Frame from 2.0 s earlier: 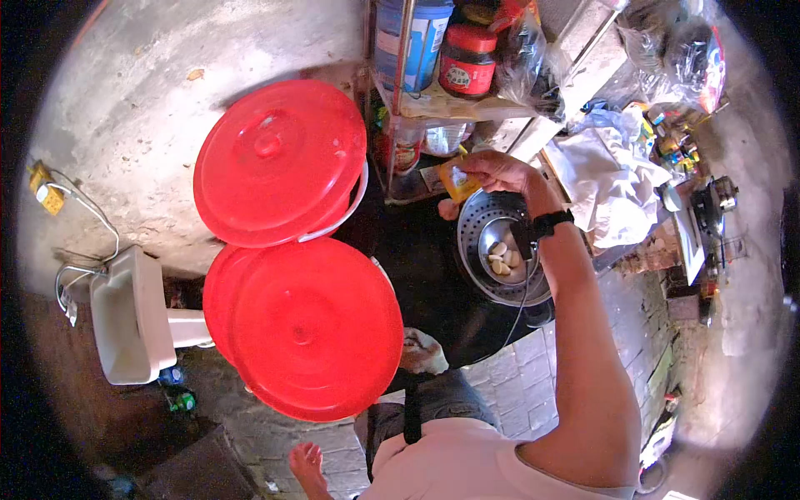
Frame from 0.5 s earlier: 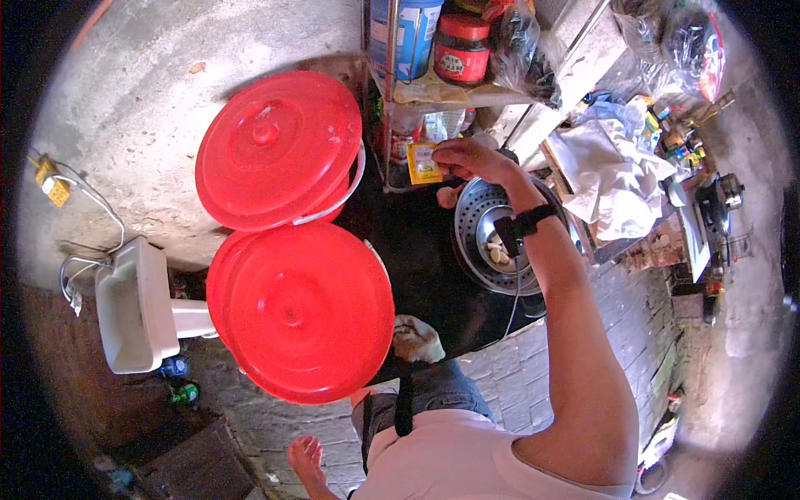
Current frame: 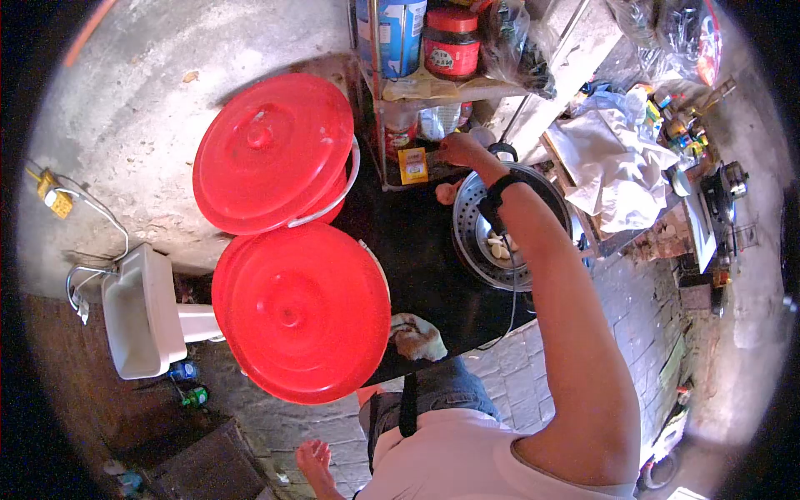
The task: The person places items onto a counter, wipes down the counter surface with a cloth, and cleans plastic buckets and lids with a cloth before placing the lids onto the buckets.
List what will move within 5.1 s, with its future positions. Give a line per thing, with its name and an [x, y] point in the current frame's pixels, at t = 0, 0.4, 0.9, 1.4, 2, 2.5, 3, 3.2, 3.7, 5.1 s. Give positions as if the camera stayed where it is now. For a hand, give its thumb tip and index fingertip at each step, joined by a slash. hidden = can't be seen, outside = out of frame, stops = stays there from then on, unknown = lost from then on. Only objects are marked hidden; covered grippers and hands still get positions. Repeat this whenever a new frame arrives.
small yellow packet: [412, 165] [406, 168] [390, 167] [425, 162] hidden hidden hidden hidden hidden hidden
orange bucket with red lid: [301, 314] [301, 314] [301, 314] [301, 314] [301, 314] [301, 314] [301, 314] [301, 314] [301, 314] [159, 401]
left hand: [303, 442]/[308, 441] [303, 441]/[308, 438] [305, 434]/[310, 433] [301, 438]/[308, 436] [300, 435]/[303, 433] [299, 423]/[303, 430] [302, 416]/[307, 414] [311, 416]/[315, 415] [281, 421]/[289, 414] [157, 456]/[156, 436]
right hand: [436, 152]/[444, 153] [418, 172]/[414, 150] [393, 165]/[407, 167] [432, 157]/[440, 152] [421, 164]/[424, 161] [409, 178]/[413, 176] [440, 215]/[444, 209] [453, 227]/[454, 218] [426, 303]/[430, 299] [295, 377]/[287, 371]

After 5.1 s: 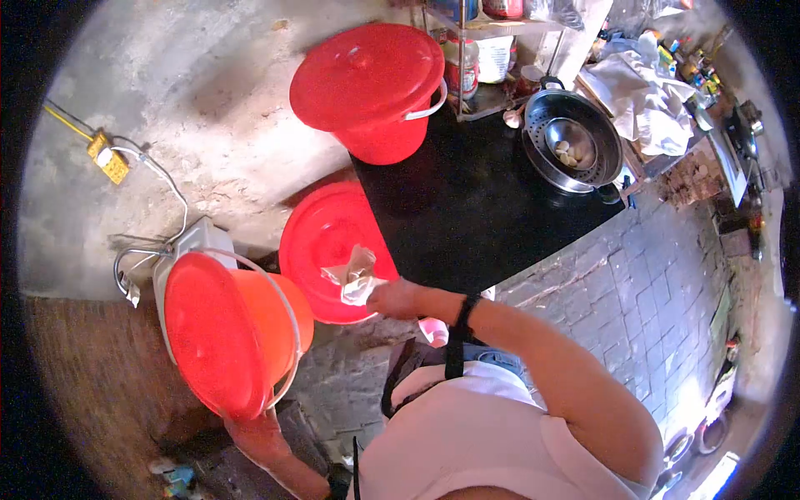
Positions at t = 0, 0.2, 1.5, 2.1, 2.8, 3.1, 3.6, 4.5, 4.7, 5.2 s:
orange bucket with red lid: [238, 332] [237, 346] [250, 399] [380, 223] [480, 189] stops
grey-green cloth: hidden [402, 184] [383, 200] [497, 245] [461, 300] [459, 272] stops
crumpled white wipe: [354, 276] [359, 281] [359, 281] [359, 281] [359, 281] [359, 281] [355, 291] [401, 343] [413, 351] [461, 380]
large red plastic lid: [338, 251] [338, 251] [338, 251] [338, 251] [338, 251] [338, 251] [298, 249] [270, 253] [259, 266] [278, 415]
left hand: [224, 411]/[224, 389] [232, 416]/[234, 398] [260, 461]/[262, 443] [315, 290]/[326, 269] [379, 276]/[373, 273] [338, 292]/[322, 295] [304, 302]/[306, 300] [284, 290]/[293, 284] [273, 308]/[279, 302] [260, 462]/[257, 452]
right hand: [387, 308]/[378, 303] [435, 175]/[429, 169] [382, 201]/[376, 199] [502, 262]/[493, 253] [487, 299]/[469, 282] [384, 333]/[375, 320] [361, 306]/[361, 295] [401, 360]/[414, 353] [416, 368]/[427, 359] [456, 392]/[464, 385]

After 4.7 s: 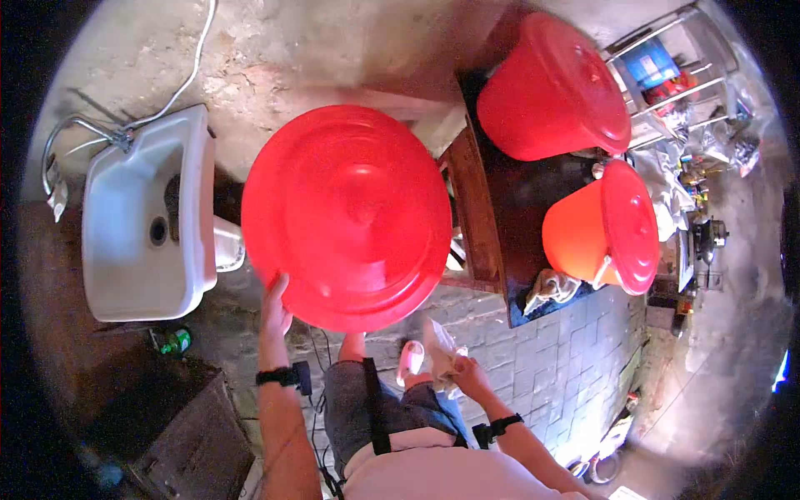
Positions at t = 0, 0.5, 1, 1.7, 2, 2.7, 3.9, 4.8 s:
crumpled white wipe: [440, 351] [481, 384] [472, 390] [472, 393] [465, 391] [466, 385] [466, 386] [466, 355]
large red plastic lid: [348, 217] [321, 435] [298, 476] [295, 367] [301, 355] [293, 348] [322, 445] [252, 355]
left hand: [282, 273]/[283, 262] [245, 490]/[230, 470] [276, 462]/[265, 454] [269, 360]/[258, 356] [259, 359]/[250, 355] [277, 353]/[262, 348] [213, 458]/[183, 436] [198, 420]/[179, 408]
right hand: [446, 370]/[458, 363] [479, 397]/[484, 390] [477, 402]/[484, 392] [472, 406]/[483, 398] [467, 404]/[476, 396] [470, 402]/[480, 396] [467, 396]/[478, 392] [468, 361]/[481, 357]

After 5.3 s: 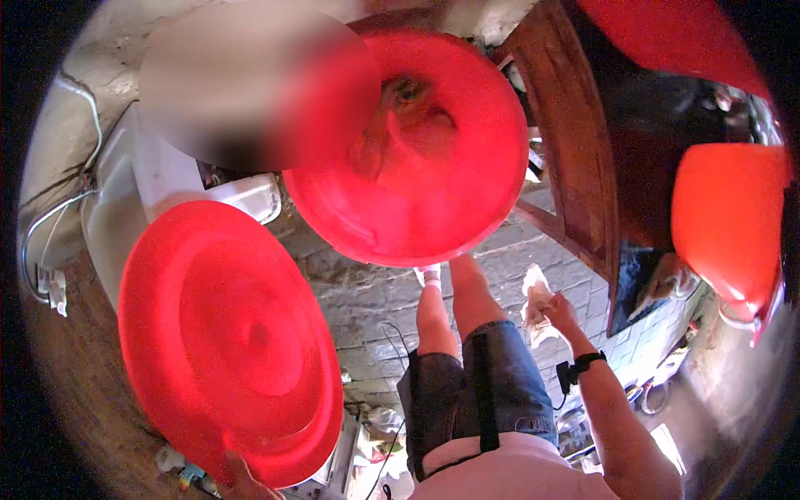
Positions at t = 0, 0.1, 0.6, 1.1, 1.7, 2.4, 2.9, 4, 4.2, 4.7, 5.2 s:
crumpled white wipe: [539, 306] [538, 301] [531, 292] [528, 287] [296, 357] [313, 360] [319, 363] [285, 423] [253, 446] [237, 372] [310, 222]
large red plastic lid: [231, 344] [237, 334] [268, 325] [273, 338] [323, 328] [323, 315] [329, 315] [299, 363] [290, 377] [322, 307] [402, 168]
left hand: [232, 439]/[211, 440] [237, 431]/[213, 434] [245, 430]/[215, 441] [273, 428]/[231, 426] [302, 381]/[287, 380] [322, 349]/[311, 354] [328, 349]/[317, 353] [279, 395]/[262, 392] [264, 407]/[247, 403] [247, 384]/[227, 375] [308, 237]/[297, 225]
right hand: [540, 305]/[547, 304] [541, 302]/[549, 302] [537, 298]/[544, 292] [535, 288]/[544, 286] [294, 369]/[291, 382] [369, 165]/[367, 161] [379, 165]/[379, 161] [425, 316]/[447, 277] [414, 340]/[408, 327] [457, 297]/[461, 268] [508, 225]/[518, 205]

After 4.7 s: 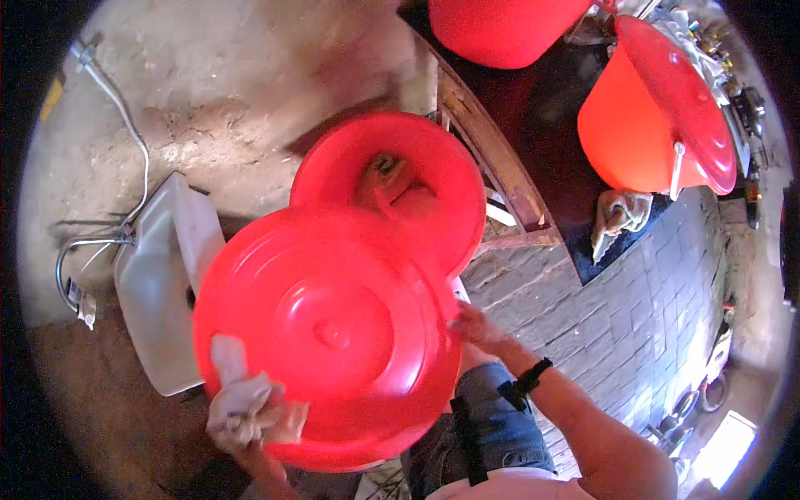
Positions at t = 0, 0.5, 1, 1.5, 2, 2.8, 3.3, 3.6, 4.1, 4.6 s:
crumpled white wipe: [250, 400] [319, 282] [313, 235] [342, 255] [421, 253] [424, 152] [366, 142] [312, 230] [329, 166] [457, 228]
large red plastic lid: [328, 336] [387, 225] [388, 207] stops
left hand: [259, 411]/[240, 404] [317, 293]/[309, 287] [311, 242]/[306, 240] [334, 262]/[319, 253] [399, 287]/[382, 273] [383, 283]/[342, 248] [383, 279]/[339, 247] [385, 261]/[345, 254] [372, 274]/[337, 248] [339, 299]/[323, 295]
right hand: [450, 319]/[451, 297] [484, 251]/[489, 233] [477, 232]/[481, 220] [462, 283]/[460, 271] [428, 275]/[427, 256] [419, 160]/[424, 139] [356, 146]/[348, 131] [311, 235]/[305, 226] [325, 174]/[315, 164] [448, 228]/[443, 229]

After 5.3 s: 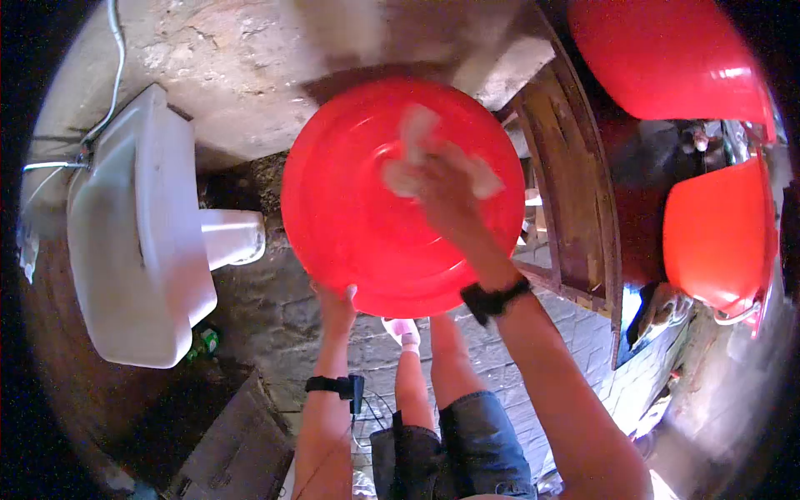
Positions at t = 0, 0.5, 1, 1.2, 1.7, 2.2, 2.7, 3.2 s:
grey-green cloth: [662, 310] [662, 310] [662, 310] [662, 310] [662, 310] [662, 310] [665, 307] [580, 343]
crumpled white wipe: [431, 160] [410, 295] [460, 282] [344, 297] [291, 177] [523, 331] [554, 416] [583, 393]
left hand: [351, 283]/[321, 262] [352, 284]/[323, 264] [354, 284]/[322, 268] [313, 315]/[310, 305] [351, 446]/[352, 442] [334, 394]/[329, 383] [663, 364]/[681, 345] [591, 370]/[609, 354]
right hand: [423, 186]/[419, 174] [422, 261]/[417, 257] [450, 295]/[450, 284] [412, 304]/[410, 292] [292, 177]/[293, 177] [529, 341]/[535, 333] [561, 411]/[559, 409] [586, 382]/[584, 377]

